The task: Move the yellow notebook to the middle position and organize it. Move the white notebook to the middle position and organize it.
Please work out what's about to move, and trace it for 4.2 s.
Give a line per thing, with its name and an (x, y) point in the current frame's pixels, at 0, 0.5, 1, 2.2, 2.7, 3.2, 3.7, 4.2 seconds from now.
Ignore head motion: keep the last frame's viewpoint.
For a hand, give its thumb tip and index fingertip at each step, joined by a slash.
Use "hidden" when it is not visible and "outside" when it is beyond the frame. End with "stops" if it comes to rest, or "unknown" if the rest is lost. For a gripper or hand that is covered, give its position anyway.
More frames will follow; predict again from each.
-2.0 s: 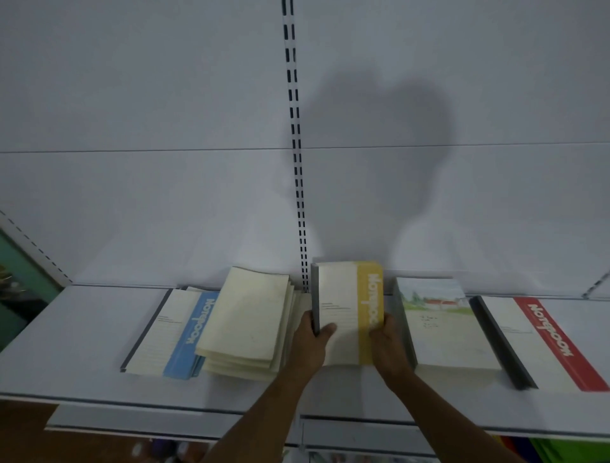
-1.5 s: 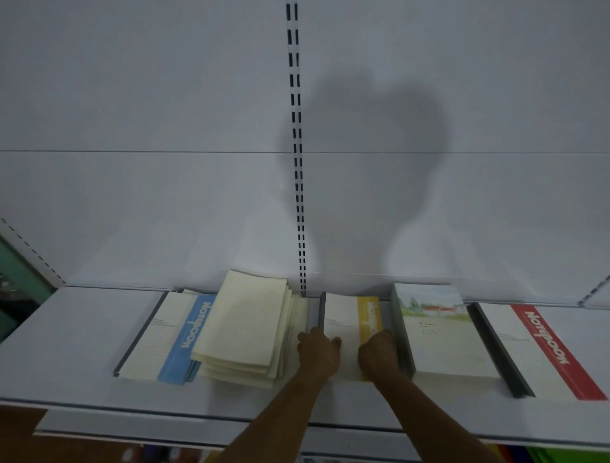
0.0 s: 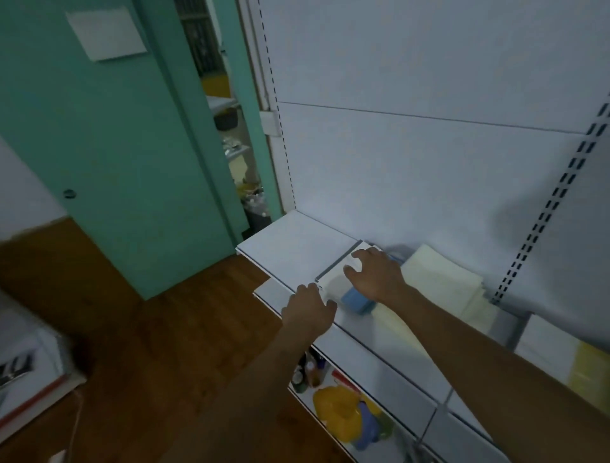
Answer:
stack of plain white notebooks: (437, 294) (437, 294) (425, 292) (426, 296) (426, 287) (428, 286) (432, 285) (439, 291)
left hand: (335, 296)/(317, 286) (403, 272)/(394, 270) (417, 271)/(396, 268) (421, 291)/(420, 295) (397, 305)/(412, 266) (404, 307)/(419, 265) (418, 301)/(423, 257) (419, 308)/(421, 256)
right hand: (345, 264)/(353, 253) (450, 275)/(470, 274) (466, 306)/(486, 316) (444, 292)/(455, 304) (429, 308)/(457, 277) (428, 314)/(464, 289) (447, 317)/(459, 284) (447, 323)/(472, 294)

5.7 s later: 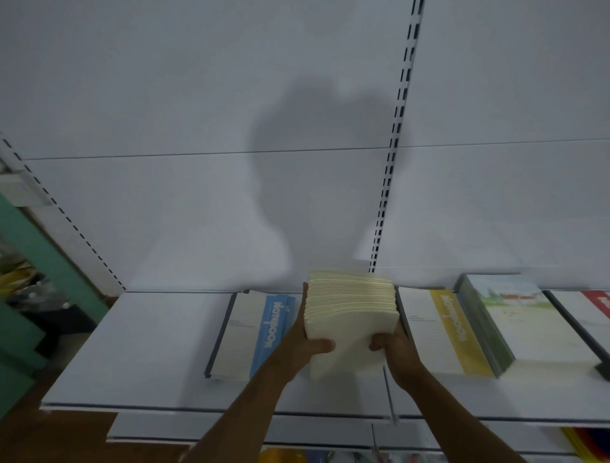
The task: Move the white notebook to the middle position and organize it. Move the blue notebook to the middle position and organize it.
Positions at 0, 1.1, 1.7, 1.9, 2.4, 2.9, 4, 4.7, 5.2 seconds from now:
stack of plain white notebooks: (351, 323) (347, 333) (350, 326) (353, 327) (336, 325) stops
stack of blue-striped notebooks: (252, 334) (252, 334) (252, 334) (252, 334) (252, 334) (252, 334) (252, 334) (249, 342) (251, 312)
left hand: (338, 351)/(315, 304) (333, 333)/(333, 330) (341, 328)/(328, 309) (340, 328)/(309, 308) (297, 316)/(288, 310) outside (219, 325)/(210, 318) (233, 336)/(235, 323) (222, 333)/(230, 293)
right hand: (370, 346)/(366, 306) (367, 322)/(366, 331) (369, 320)/(373, 328) (362, 324)/(374, 322) (314, 284)/(320, 275) (79, 366)/(92, 334) (249, 303)/(270, 289) (265, 322)/(264, 326) (260, 326)/(278, 298)

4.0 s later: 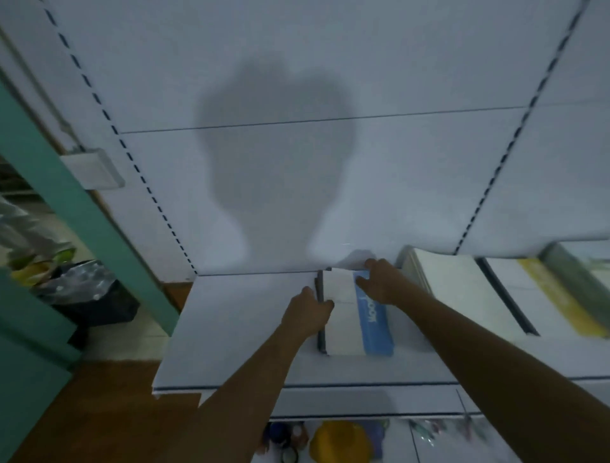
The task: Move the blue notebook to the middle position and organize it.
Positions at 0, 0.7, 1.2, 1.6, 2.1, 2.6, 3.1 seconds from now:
stack of blue-striped notebooks: (355, 312) (358, 317) (367, 286) (373, 288) (372, 290) (359, 296) (360, 307)
left hand: (332, 301)/(311, 295) (342, 311)/(337, 299) (347, 308)/(340, 268) (359, 304)/(347, 265) (357, 311)/(347, 273) (335, 294)/(326, 286) (333, 303)/(331, 309)
right hand: (356, 277)/(368, 264) (370, 297)/(370, 301) (379, 299)/(385, 271) (386, 286)/(388, 271) (385, 298)/(385, 283) (381, 294)/(379, 293) (376, 306)/(380, 304)

